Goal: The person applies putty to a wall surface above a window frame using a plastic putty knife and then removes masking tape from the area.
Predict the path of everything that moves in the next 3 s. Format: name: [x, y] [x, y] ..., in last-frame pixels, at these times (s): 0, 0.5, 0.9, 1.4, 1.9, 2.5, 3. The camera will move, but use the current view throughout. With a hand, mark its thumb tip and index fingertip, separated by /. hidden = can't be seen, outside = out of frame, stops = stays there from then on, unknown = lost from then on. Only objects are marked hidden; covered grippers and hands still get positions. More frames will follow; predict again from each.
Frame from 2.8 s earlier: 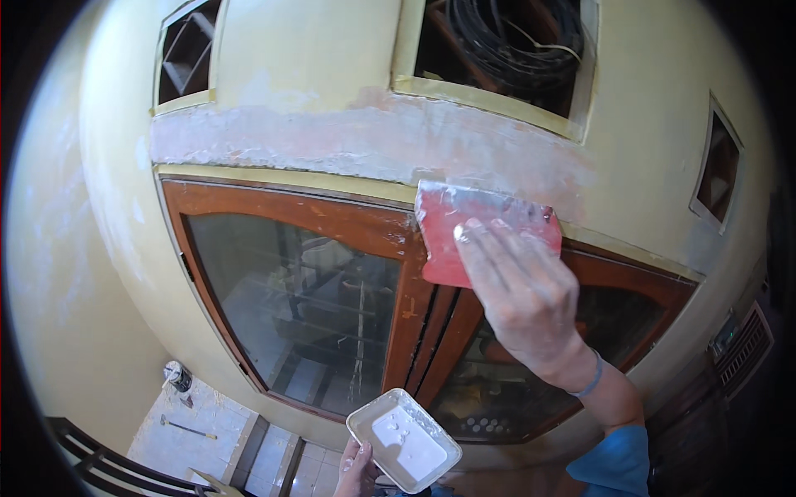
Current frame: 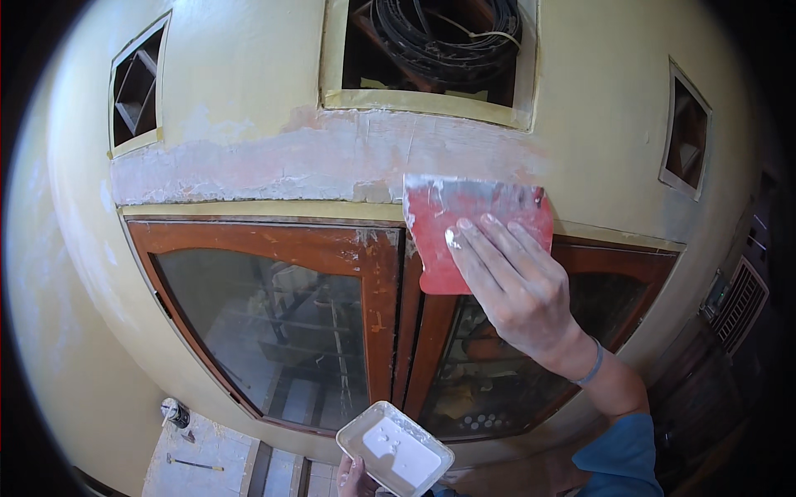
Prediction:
red plastic putty knife: [476, 231] [453, 248] [417, 225] [402, 239] [423, 286] [494, 267] [468, 327]
small rectangular putty tray: [394, 449] [395, 450] [395, 452] [387, 456] [389, 455] [388, 452] [330, 426]
right hand: [479, 261]/[465, 232] [453, 277]/[444, 243] [413, 256]/[399, 219] [403, 265]/[383, 231] [434, 320]/[419, 288] [502, 313]/[502, 291] [506, 329]/[498, 299]

